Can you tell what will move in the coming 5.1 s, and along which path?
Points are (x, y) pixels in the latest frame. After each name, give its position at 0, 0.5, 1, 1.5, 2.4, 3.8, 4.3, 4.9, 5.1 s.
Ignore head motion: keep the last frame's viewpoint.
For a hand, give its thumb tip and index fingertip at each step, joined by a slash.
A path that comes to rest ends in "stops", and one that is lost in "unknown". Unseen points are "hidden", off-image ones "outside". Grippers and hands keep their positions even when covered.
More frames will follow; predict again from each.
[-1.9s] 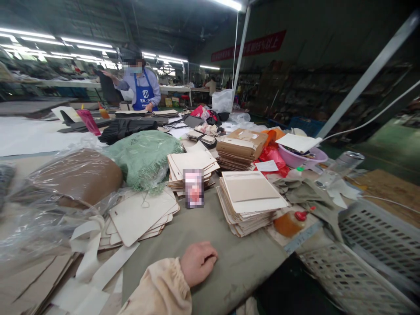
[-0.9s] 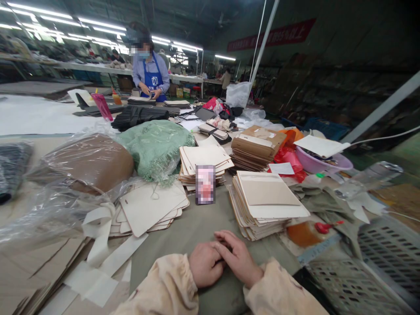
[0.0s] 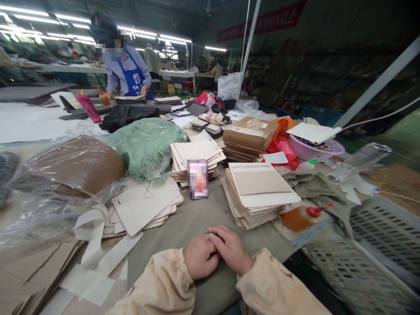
left hand: (217, 256)/(226, 255) (215, 256)/(220, 259) (211, 260)/(221, 260) (216, 256)/(223, 257) (216, 256)/(219, 259) (217, 253)/(223, 256) (218, 257)/(221, 260) (213, 258)/(219, 260) (213, 254)/(217, 257)
right hand: (212, 235)/(206, 233) (213, 233)/(210, 225) (214, 232)/(209, 228) (216, 231)/(209, 228) (215, 232)/(209, 229) (214, 234)/(208, 232) (218, 234)/(209, 229) (220, 239)/(209, 229) (220, 241)/(209, 227)

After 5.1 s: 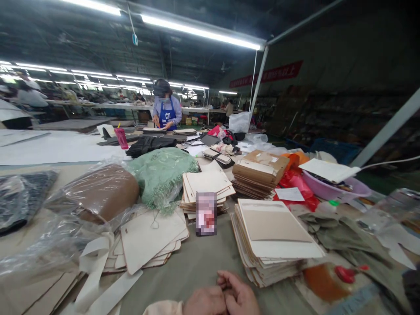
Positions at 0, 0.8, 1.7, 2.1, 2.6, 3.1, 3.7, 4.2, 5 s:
left hand: outside outside outside outside (229, 314)/(232, 305) (227, 309)/(233, 312) (220, 307)/(228, 309) (219, 300)/(225, 306) (218, 301)/(223, 308)
right hand: (227, 297)/(215, 274) (230, 300)/(216, 276) (231, 299)/(215, 279) (232, 305)/(216, 278) (232, 308)/(216, 279) (230, 306)/(215, 280) (227, 304)/(215, 278) stops

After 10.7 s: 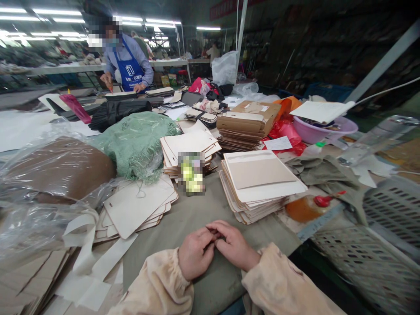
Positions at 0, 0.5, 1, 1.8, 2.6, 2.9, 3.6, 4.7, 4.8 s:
left hand: (212, 244)/(220, 244) (214, 244)/(224, 240) (215, 244)/(225, 239) (213, 242)/(220, 242) (212, 243)/(220, 242) (212, 243)/(220, 242) (211, 243)/(217, 246) (214, 234)/(208, 237) (214, 234)/(207, 238)
right hand: (221, 243)/(206, 229) (221, 243)/(206, 230) (221, 243)/(206, 229) (220, 241)/(206, 230) (220, 241)/(206, 230) (220, 241)/(206, 230) (219, 243)/(205, 230) (213, 233)/(205, 227) (213, 234)/(205, 228)

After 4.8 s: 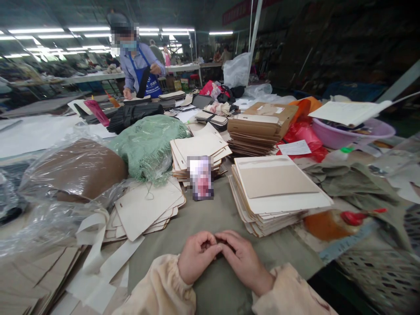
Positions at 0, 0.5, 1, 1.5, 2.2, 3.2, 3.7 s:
left hand: (222, 245)/(214, 249) (220, 247)/(215, 252) (224, 246)/(216, 245) (224, 248)/(215, 249) (225, 249)/(217, 250) (220, 255)/(228, 250) (220, 259)/(228, 253)
right hand: (220, 245)/(212, 238) (218, 247)/(213, 239) (221, 243)/(212, 238) (221, 245)/(215, 242) (222, 246)/(214, 242) (219, 252)/(216, 249) (219, 255)/(216, 249)

